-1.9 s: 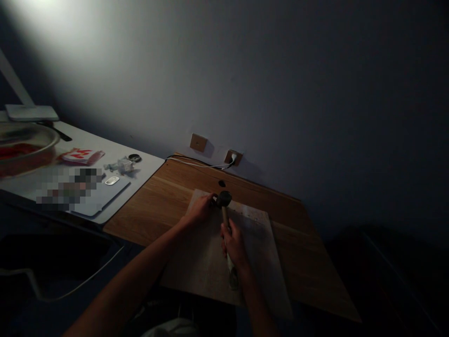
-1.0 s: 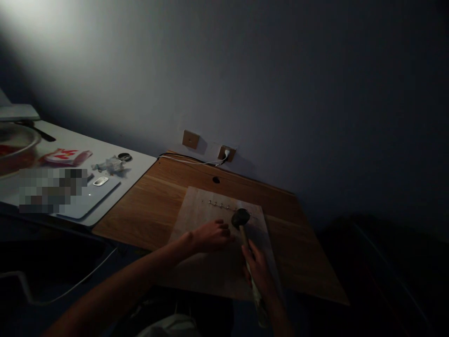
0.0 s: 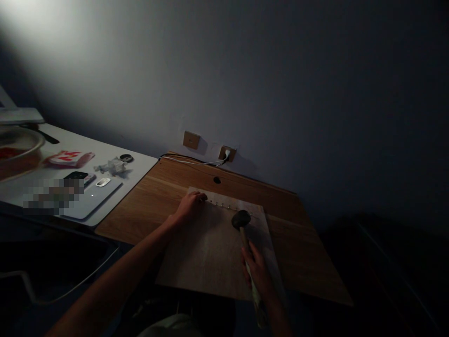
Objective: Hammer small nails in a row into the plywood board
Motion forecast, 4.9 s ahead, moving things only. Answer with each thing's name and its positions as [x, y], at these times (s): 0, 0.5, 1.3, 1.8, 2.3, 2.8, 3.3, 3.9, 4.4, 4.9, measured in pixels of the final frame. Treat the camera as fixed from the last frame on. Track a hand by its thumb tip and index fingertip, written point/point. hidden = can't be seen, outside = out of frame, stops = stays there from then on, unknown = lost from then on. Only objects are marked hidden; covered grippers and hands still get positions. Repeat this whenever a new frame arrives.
black-headed mallet with pale handle: [248, 253] [224, 230] [218, 222] [219, 224] [250, 257] [249, 256] [243, 253] [228, 264] stops
plywood board: [220, 244] [220, 244] [220, 244] [220, 244] [220, 244] [220, 244] [220, 244] [220, 244] [253, 247] [288, 256]
left hand: [200, 202]/[207, 200] [200, 202]/[207, 195] [201, 202]/[206, 191] [200, 203]/[206, 191] [200, 203]/[206, 191] [199, 203]/[205, 193] [200, 202]/[205, 194] [180, 228]/[187, 221] [216, 244]/[223, 237] [254, 269]/[260, 256]
right hand: [240, 247]/[239, 245] [218, 224]/[218, 229] [210, 217]/[210, 218] [211, 219]/[212, 223] [243, 249]/[243, 245] [247, 246]/[245, 245] [236, 254]/[252, 237] [257, 259]/[261, 250] [296, 270]/[295, 267] [335, 282]/[338, 275]

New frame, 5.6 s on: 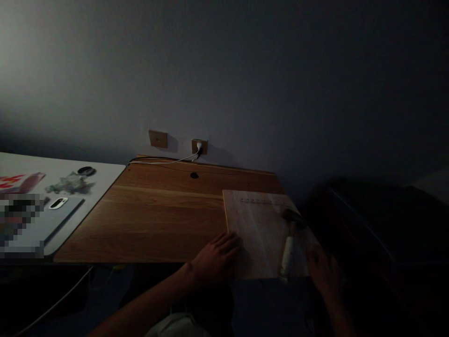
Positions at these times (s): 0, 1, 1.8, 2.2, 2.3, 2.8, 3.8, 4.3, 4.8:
plywood board: [266, 233] [207, 245] [189, 252] stops
left hand: [236, 267]/[244, 249] [147, 265]/[167, 251] [162, 212]/[166, 205] [164, 211]/[167, 208] [165, 210]/[168, 208] [167, 194]/[165, 197] [174, 209]/[174, 208] [170, 198]/[171, 202] [175, 197]/[171, 204]
right hand: [309, 252]/[311, 245] [263, 263]/[261, 249] [221, 206]/[222, 208] [222, 206]/[222, 209] [222, 207]/[220, 210] [233, 190]/[229, 193] [212, 198]/[213, 201] [209, 198]/[211, 201] [203, 204]/[206, 204]

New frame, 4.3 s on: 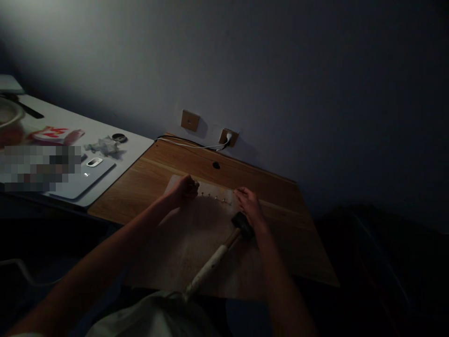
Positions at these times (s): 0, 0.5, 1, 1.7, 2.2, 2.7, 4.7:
bunch of small nails: [214, 198] [214, 198] [214, 198] hidden hidden [195, 200] [189, 205]
left hand: [195, 182]/[195, 186] [199, 181]/[194, 188] [198, 179]/[191, 187] [200, 195]/[202, 195] [203, 182]/[199, 186] [196, 191]/[197, 191] [192, 195]/[191, 194]
right hand: [233, 191]/[234, 194] [225, 195]/[228, 196] [218, 194]/[220, 196] [233, 179]/[229, 188] [209, 196]/[209, 196] [208, 196]/[208, 195] [211, 202]/[208, 195]

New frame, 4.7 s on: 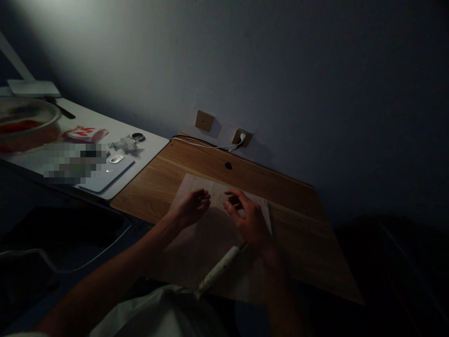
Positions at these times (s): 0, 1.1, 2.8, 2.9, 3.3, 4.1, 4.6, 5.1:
bunch of small nails: [202, 203] [206, 206] hidden [219, 207] [225, 209] hidden hidden hidden
left hand: [205, 193]/[205, 192] [209, 197]/[213, 198] unknown
right hand: [226, 202]/[222, 195] [247, 216]/[244, 215] [264, 231]/[267, 227] stops

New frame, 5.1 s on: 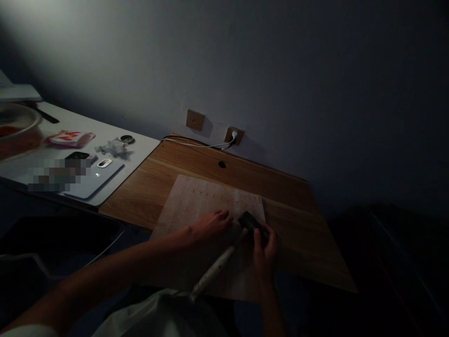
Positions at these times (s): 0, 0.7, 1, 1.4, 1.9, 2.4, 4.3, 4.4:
plywood board: [211, 236] [211, 236] [211, 236] [211, 236] [211, 235] [208, 231] [179, 204] [180, 205]
left hand: [226, 226]/[228, 225] [226, 219]/[221, 225] [208, 225]/[208, 223] [168, 241]/[177, 227] [165, 245]/[175, 228] [159, 238]/[167, 221] [131, 196]/[128, 189] [132, 197]/[129, 191]
right hand: [258, 229]/[260, 225] [258, 229]/[260, 225] [258, 229]/[260, 225] [258, 241]/[268, 227] [251, 245]/[263, 229] [244, 244]/[257, 227] [214, 218]/[228, 202] [216, 219]/[230, 203]

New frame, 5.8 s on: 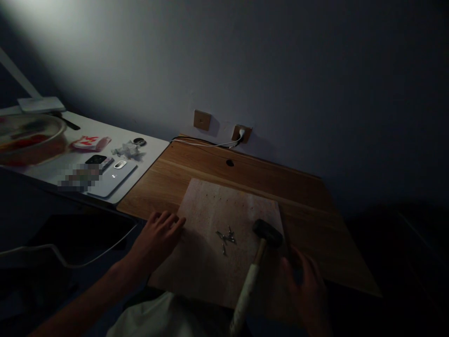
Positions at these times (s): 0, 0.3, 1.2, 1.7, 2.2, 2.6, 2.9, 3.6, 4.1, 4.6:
black-headed mallet with pale handle: [256, 263] [256, 263] [256, 263] [256, 262] [277, 267] [278, 267] [280, 265] [272, 261] [264, 264] [261, 264]
left hand: [178, 231]/[185, 224] [204, 246]/[213, 244] [222, 253]/[223, 251] [221, 253]/[223, 251] [219, 232]/[227, 231] [226, 221]/[234, 221] [234, 228]/[239, 230] [233, 232]/[241, 223] stops
right hand: [284, 260]/[288, 248] [282, 271]/[281, 268] [260, 271]/[258, 258] [247, 270]/[245, 259] [276, 268]/[271, 255] [275, 265]/[266, 262] [277, 263]/[273, 252] [270, 270]/[271, 246] [261, 281]/[262, 253] [262, 281]/[262, 254]

